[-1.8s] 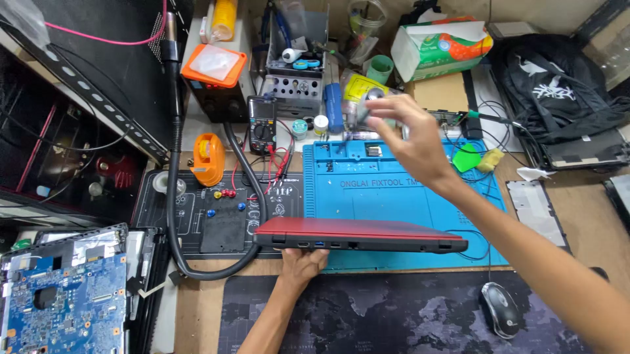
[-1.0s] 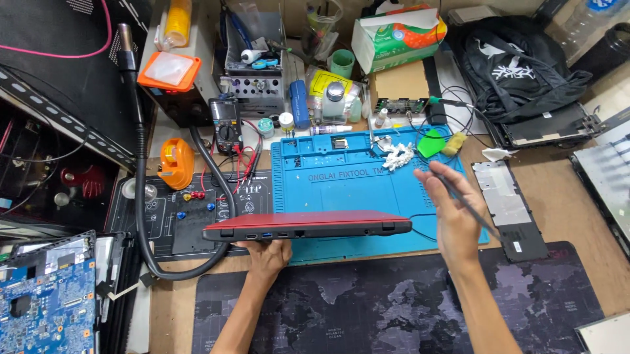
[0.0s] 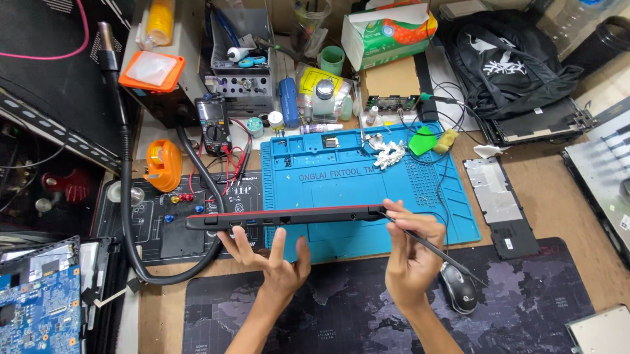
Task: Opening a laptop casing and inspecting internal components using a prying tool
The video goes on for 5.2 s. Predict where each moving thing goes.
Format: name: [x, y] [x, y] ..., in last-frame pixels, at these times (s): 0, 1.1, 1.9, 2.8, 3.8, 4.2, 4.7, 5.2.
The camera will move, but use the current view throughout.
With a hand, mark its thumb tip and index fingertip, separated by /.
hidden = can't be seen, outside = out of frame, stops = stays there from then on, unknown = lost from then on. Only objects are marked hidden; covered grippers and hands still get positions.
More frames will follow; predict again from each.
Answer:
red and black laptop: [285, 217] [290, 220] [290, 216] [289, 215] [298, 210] stops
black prying tool: [433, 250] [466, 209] [418, 165] [438, 169] [384, 159] [287, 166] [257, 145] [238, 144]
left hand: [300, 238]/[285, 234] [353, 215]/[365, 208] [356, 210]/[363, 207] [356, 207]/[364, 203] [254, 213]/[244, 205] [254, 211]/[242, 202] [252, 207]/[241, 200] [248, 211]/[200, 202]
right hand: [393, 226]/[399, 225] [416, 207]/[421, 210] [402, 185]/[400, 181] [399, 194]/[398, 188] [347, 191]/[345, 175] [269, 199]/[270, 190] [243, 189]/[247, 185] [220, 188]/[224, 181]

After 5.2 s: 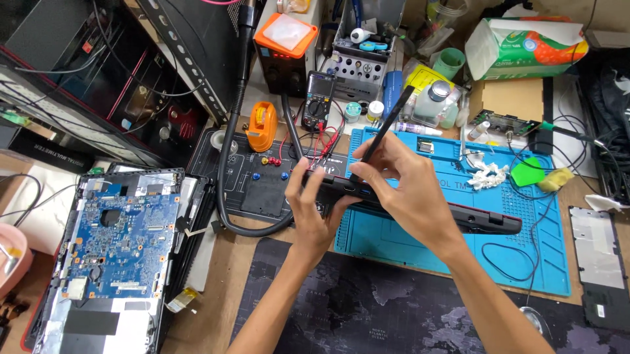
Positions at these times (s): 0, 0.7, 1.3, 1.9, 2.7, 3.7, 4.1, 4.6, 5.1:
red and black laptop: [409, 206] [411, 213] [412, 208] [404, 188] [395, 196] [440, 233] [422, 228] [441, 230] [449, 223]
black prying tool: [384, 128] [336, 124] [342, 118] [569, 232] [494, 213] outside outside outside outside
left hand: [353, 195]/[320, 173] [349, 195]/[299, 171] [351, 191]/[302, 164] [361, 171]/[309, 140] [356, 184]/[306, 147] [348, 217]/[345, 221] [349, 216]/[338, 192] [471, 255]/[473, 223] [491, 253]/[483, 212]
right hand: [352, 166]/[356, 160] [314, 160]/[315, 150] [319, 154]/[319, 144] [512, 221]/[517, 245] [435, 229]/[463, 209] [500, 273]/[596, 289] [471, 265]/[555, 278] [533, 296]/[575, 305] [603, 285]/[613, 281]

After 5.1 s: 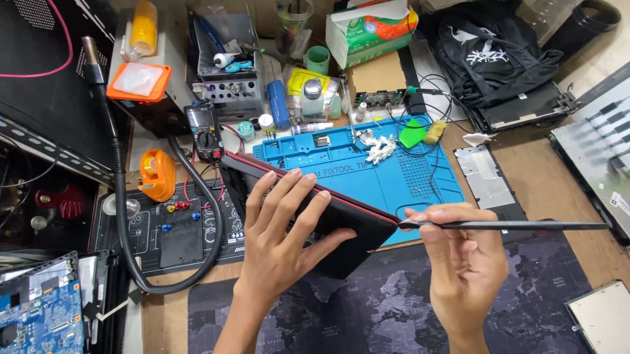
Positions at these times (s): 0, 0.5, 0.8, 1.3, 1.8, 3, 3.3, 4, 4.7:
red and black laptop: [307, 216] [307, 215] [306, 219] [302, 218] [312, 211] [318, 202] [315, 203] [319, 202] [237, 193]
black prying tool: [504, 225] [492, 239] [436, 188] [388, 140] [464, 173] [449, 215] [426, 220] [384, 243] [386, 202]
left hand: [355, 228]/[326, 197] [356, 227]/[327, 197] [358, 234]/[326, 202] [355, 235]/[322, 203] [362, 222]/[332, 190] [367, 196]/[342, 162] [348, 198]/[340, 166] [294, 186]/[329, 164] [150, 166]/[151, 150]
right hand: [428, 225]/[434, 218] [413, 223]/[414, 225] [394, 212]/[401, 209] [355, 197]/[364, 205] [399, 198]/[401, 192] [413, 213]/[416, 209] [416, 233]/[400, 245] [336, 267]/[364, 266] [325, 233]/[358, 236]

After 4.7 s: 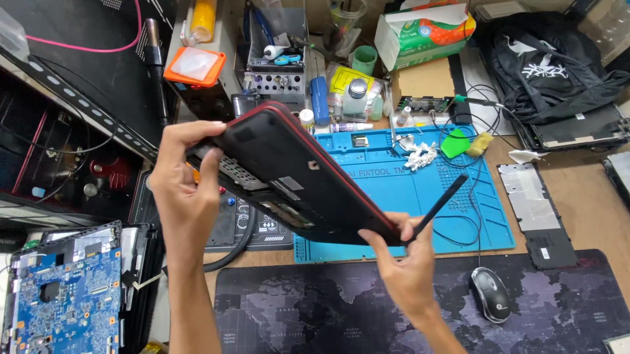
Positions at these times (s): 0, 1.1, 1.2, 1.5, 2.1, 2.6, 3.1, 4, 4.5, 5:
red and black laptop: [290, 182] [351, 203] [353, 203] [353, 202] [359, 200] stops
black prying tool: [436, 209] [438, 166] [437, 164] [437, 150] [329, 137] [318, 145] [313, 145] [348, 138] [305, 133] [311, 130]
left hand: [217, 146]/[221, 130] [276, 194]/[265, 180] [275, 180]/[268, 179] [280, 170]/[263, 179] stops
right hand: [367, 233]/[402, 240] [407, 215]/[439, 204] [403, 215]/[440, 202] [444, 171]/[426, 184] [312, 166]/[303, 155] [300, 175]/[296, 169] [299, 175]/[293, 173] [312, 172]/[317, 172] [294, 172]/[299, 171] [292, 167]/[298, 169]

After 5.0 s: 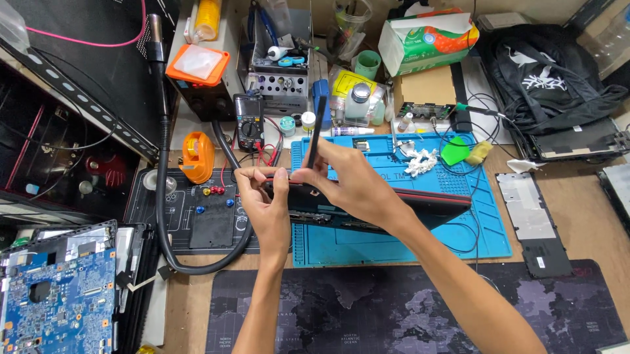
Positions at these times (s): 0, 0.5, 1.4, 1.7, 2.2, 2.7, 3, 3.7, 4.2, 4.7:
black prying tool: [316, 136] [321, 134] [344, 137] [367, 140] [391, 141] [397, 141] [398, 142] [437, 140] [408, 164] [393, 179]
right hand: [296, 172]/[302, 174] [297, 170]/[301, 177] [324, 172]/[328, 178] [344, 176]/[349, 180] [366, 179]/[370, 181] [370, 177]/[372, 181] [370, 176]/[374, 180] [408, 179]/[411, 180] [386, 186]/[388, 186] [375, 191]/[379, 192]

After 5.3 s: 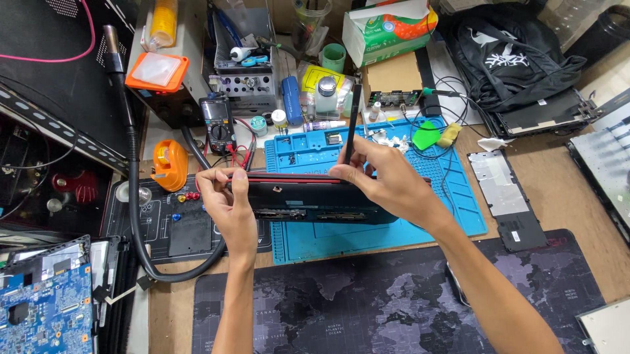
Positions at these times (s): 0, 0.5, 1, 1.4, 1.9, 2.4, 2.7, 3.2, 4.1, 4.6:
black prying tool: [352, 126] [353, 126] [352, 129] [353, 127] [368, 125] [409, 124] [424, 126] [437, 127] [477, 141] [457, 168]
left hand: [238, 170]/[227, 184] [238, 170]/[226, 182] [289, 177]/[275, 179] [348, 195]/[326, 181] [357, 193]/[325, 183] [359, 188]/[326, 179] stops
right hand: [334, 169]/[338, 169] [336, 164]/[338, 169] [335, 167]/[337, 174] [334, 167]/[337, 172] [348, 161]/[349, 164] [380, 160]/[383, 161] [390, 160]/[394, 164] [401, 159]/[403, 162] [443, 155]/[439, 161] [437, 173]/[430, 178]

